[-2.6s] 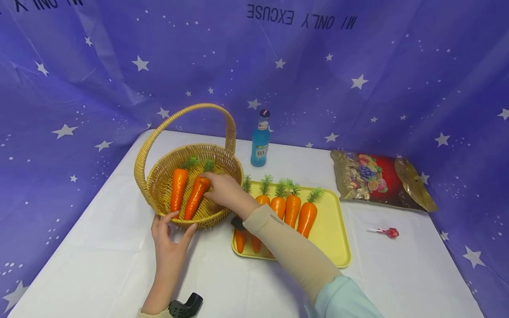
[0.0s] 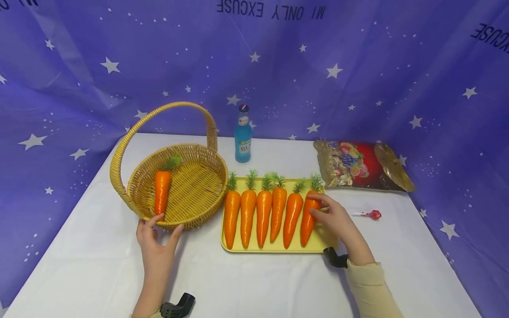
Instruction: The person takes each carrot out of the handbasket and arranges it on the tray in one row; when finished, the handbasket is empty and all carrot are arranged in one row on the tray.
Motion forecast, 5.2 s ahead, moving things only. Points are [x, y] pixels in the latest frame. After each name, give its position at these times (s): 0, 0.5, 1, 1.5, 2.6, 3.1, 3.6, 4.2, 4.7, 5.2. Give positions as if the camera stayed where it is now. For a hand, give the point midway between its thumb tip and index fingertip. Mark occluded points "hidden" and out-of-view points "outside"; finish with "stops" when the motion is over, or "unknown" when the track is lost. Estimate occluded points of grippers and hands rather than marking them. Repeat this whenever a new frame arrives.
orange carrot with green top: [161, 191] [161, 191] [161, 191] [161, 191] [159, 189] [159, 188] [164, 189] [172, 172] [201, 171] [278, 185]
right hand: [307, 204] [305, 201] [264, 184] [196, 180] [157, 196] [152, 197] [154, 197] [164, 180] [195, 185] [271, 197]

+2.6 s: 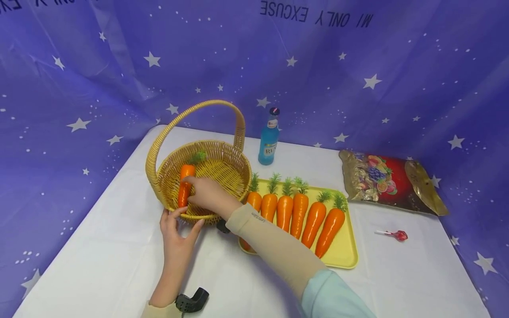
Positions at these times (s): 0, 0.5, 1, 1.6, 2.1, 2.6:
orange carrot with green top: [185, 183] [185, 182] [189, 183] [200, 169] [230, 172] [304, 194]
right hand: [182, 190] [178, 190] [180, 190] [191, 176] [223, 185] [296, 204]

